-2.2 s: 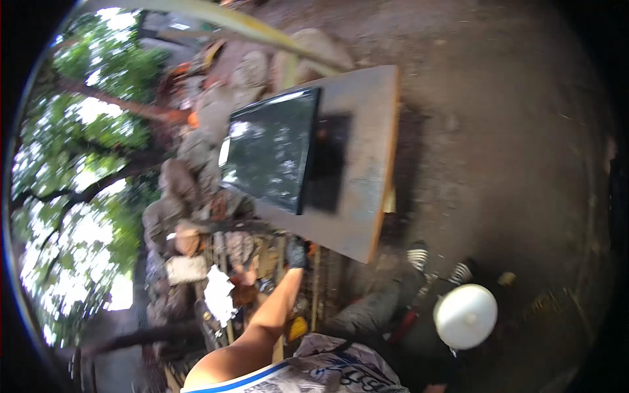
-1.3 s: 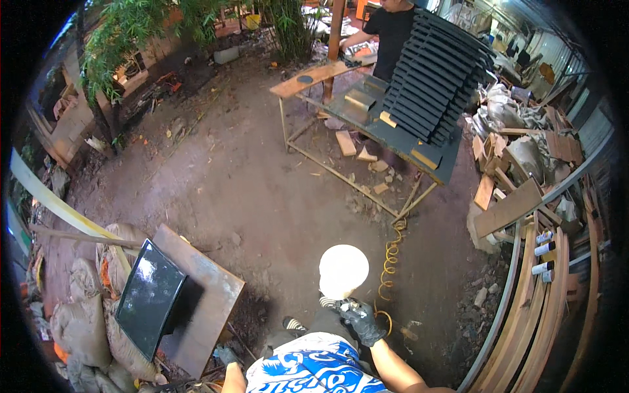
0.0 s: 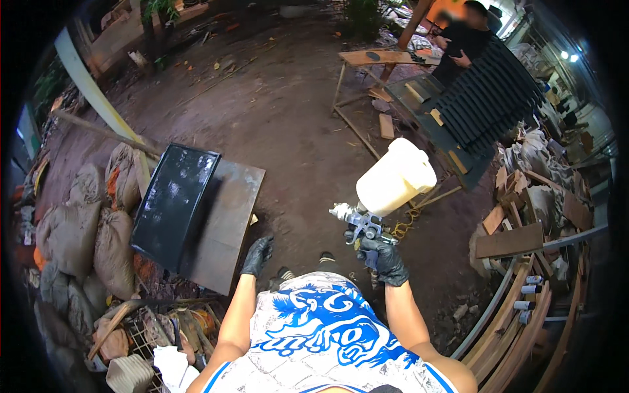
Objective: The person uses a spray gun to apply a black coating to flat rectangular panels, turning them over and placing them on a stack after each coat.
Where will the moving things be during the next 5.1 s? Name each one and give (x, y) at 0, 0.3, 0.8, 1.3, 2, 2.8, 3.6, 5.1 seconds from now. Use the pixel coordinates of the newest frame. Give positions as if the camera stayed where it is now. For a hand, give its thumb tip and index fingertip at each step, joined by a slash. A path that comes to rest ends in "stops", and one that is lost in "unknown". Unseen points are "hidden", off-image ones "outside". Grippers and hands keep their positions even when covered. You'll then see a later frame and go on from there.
spray gun with cream paint cup: (379, 204) (352, 190) (328, 179) (303, 182) (353, 181) (383, 191) (381, 186) (365, 201)
left hand: (265, 238)/(271, 237) (269, 227)/(274, 219) (272, 233)/(271, 222) (318, 224)/(311, 226) (363, 214)/(357, 216) (382, 214)/(388, 223) (380, 208)/(385, 222) (408, 233)/(417, 224)
right hand: (362, 237)/(355, 223) (345, 237)/(338, 219) (330, 239)/(317, 216) (319, 232)/(310, 221) (360, 222)/(351, 206) (380, 223)/(379, 225) (379, 218)/(376, 217) (383, 237)/(380, 227)

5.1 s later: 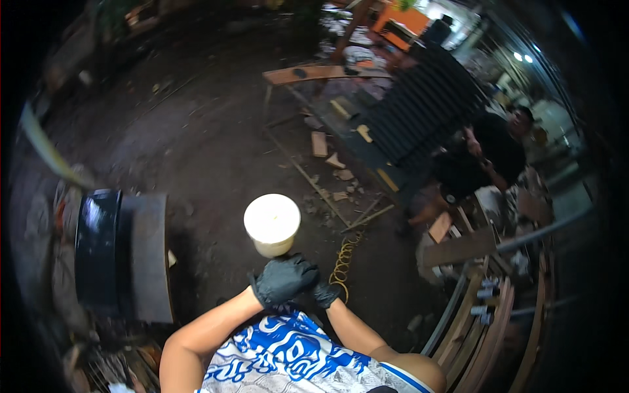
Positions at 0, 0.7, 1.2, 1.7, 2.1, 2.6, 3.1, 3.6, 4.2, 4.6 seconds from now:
spray gun with cream paint cup: (273, 239) (278, 239) (307, 234) (313, 236) (319, 230) (320, 228) (320, 232) (320, 231) (301, 233) (288, 224)
left hand: (305, 281)/(316, 271) (316, 281)/(329, 272) (321, 280)/(329, 271) (327, 283)/(332, 275) (329, 278)/(332, 271) (332, 273)/(335, 266) (333, 277)/(336, 271) (332, 277)/(333, 270) (327, 272)/(329, 264) (312, 264)/(314, 256)
right hand: (295, 276)/(292, 265) (295, 278)/(293, 265) (313, 273)/(312, 265) (319, 274)/(319, 266) (321, 275)/(320, 267) (322, 274)/(321, 268) (325, 273)/(325, 268) (320, 268)/(320, 262) (318, 266)/(318, 261) (300, 258)/(299, 254)

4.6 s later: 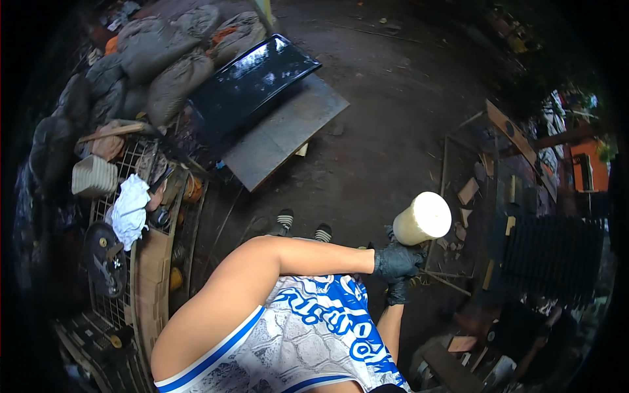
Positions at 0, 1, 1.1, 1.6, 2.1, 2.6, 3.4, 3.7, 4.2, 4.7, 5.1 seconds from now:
spray gun with cream paint cup: (415, 226) (411, 204) (411, 198) (416, 192) (380, 177) (313, 168) (331, 165) (342, 147) (353, 96) (372, 78) (357, 91)
left hand: (405, 274)/(412, 270) (407, 259)/(410, 253) (401, 255)/(409, 248) (245, 256)/(243, 255) (240, 273)/(239, 275) (235, 274)/(237, 276) (232, 267)/(233, 270) (231, 269)/(232, 271) (226, 268)/(229, 268) stops
right hand: (395, 258)/(397, 254) (391, 233)/(392, 230) (391, 229)/(392, 226) (396, 217)/(401, 212) (367, 208)/(369, 199) (312, 209)/(313, 203) (325, 199)/(323, 185) (336, 180)/(334, 170) (347, 128)/(346, 127) (358, 112)/(360, 112) (347, 118)/(346, 117)

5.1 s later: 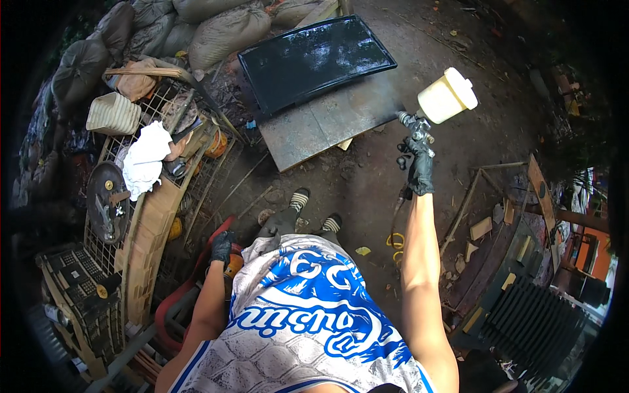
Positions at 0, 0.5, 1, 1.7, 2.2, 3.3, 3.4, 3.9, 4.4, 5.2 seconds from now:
spray gun with cream paint cup: (430, 112) (419, 158) (410, 215) (423, 231) (423, 223) (415, 211) (416, 212) (415, 215) stops
square turntable board: (323, 105) (323, 105) (323, 105) (314, 96) (314, 95) (305, 94) (307, 94) (308, 99) (311, 103) (309, 93)
glossy black rectangular panel: (316, 61) (316, 61) (316, 61) (313, 61) (328, 57) (302, 54) (304, 54) (308, 56) (307, 56) (316, 59)
left hand: (231, 232)/(234, 235) (228, 237)/(232, 238) (262, 186)/(268, 184) (330, 194)/(328, 177) (301, 197)/(300, 194) (285, 202)/(283, 200) stops
right hand: (410, 136)/(410, 133) (399, 184)/(397, 174) (387, 239)/(387, 232) (394, 248)/(398, 242) (394, 243)/(397, 237) (390, 234)/(392, 227) (390, 234)/(392, 227) (389, 238)/(390, 233) stops

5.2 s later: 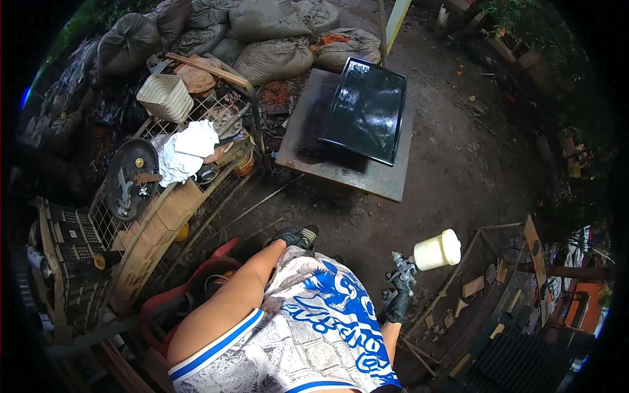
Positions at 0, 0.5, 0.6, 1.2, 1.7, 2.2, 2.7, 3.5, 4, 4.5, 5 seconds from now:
spray gun with cream paint cup: (421, 258) (421, 257) (422, 258) (420, 254) (410, 254) (415, 291) (424, 303) (410, 278) (407, 280) (391, 286) (385, 287)
square turntable board: (347, 138) (347, 138) (348, 138) (350, 140) (348, 142) (361, 134) (359, 147) (368, 157) (349, 138) (349, 142) (336, 142)
glossy black rectangular panel: (365, 109) (368, 105) (368, 105) (357, 95) (340, 108) (356, 98) (361, 101) (358, 108) (358, 106) (375, 114) (369, 105)
left hand: (302, 233)/(298, 230) (302, 233)/(299, 230) (302, 233)/(299, 230) (301, 233)/(298, 231) (300, 225)/(292, 227) (345, 230)/(339, 230) (342, 237)/(343, 234) (318, 245)/(312, 245) (316, 233)/(313, 229) (286, 208)/(286, 211) (330, 221)/(333, 215)
right hand: (396, 277)/(398, 271) (397, 276)/(399, 270) (397, 276)/(398, 271) (396, 275)/(399, 270) (391, 277)/(388, 273) (390, 307)/(388, 305) (399, 316)/(398, 311) (392, 303)/(389, 301) (385, 299)/(384, 295) (361, 297)/(365, 292) (352, 300)/(360, 296)

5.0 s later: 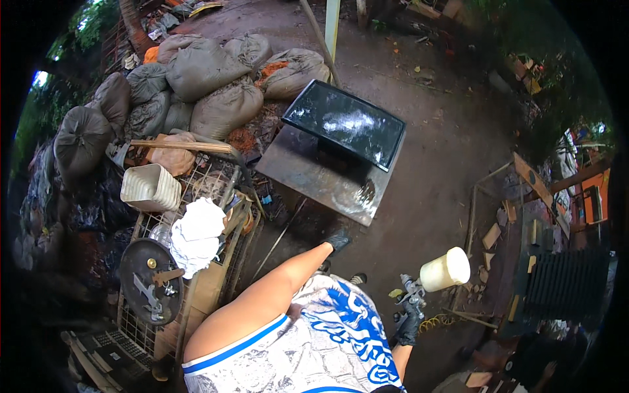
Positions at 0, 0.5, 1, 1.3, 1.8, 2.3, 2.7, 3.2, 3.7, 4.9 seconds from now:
spray gun with cream paint cup: (429, 279) (431, 292) (436, 291) (436, 291) (436, 293) (435, 294) (436, 293) (436, 293) (438, 297) (436, 291)
square turntable board: (328, 169) (339, 164) (334, 159) (334, 158) (336, 161) (332, 161) (339, 167) (341, 166) stops
glossy black rectangular panel: (345, 123) (342, 120) (334, 121) (329, 121) (336, 128) (333, 125) (337, 129) (337, 131) (341, 129) (342, 122)
left hand: (351, 242)/(352, 236) (283, 244)/(285, 237) (333, 236)/(333, 230) (312, 241)/(312, 236) (302, 248)/(301, 245) (306, 242)/(302, 235) (301, 238)/(295, 231) (336, 239)/(333, 233) (307, 249)/(308, 237) (312, 248)/(310, 246)
right hand: (407, 302)/(410, 296) (409, 306)/(412, 302) (414, 306)/(416, 302) (416, 307)/(416, 302) (415, 309)/(418, 304) (415, 310)/(416, 305) (415, 311)/(418, 305) (416, 310)/(415, 306) (416, 312)/(418, 307) (414, 307)/(418, 301)

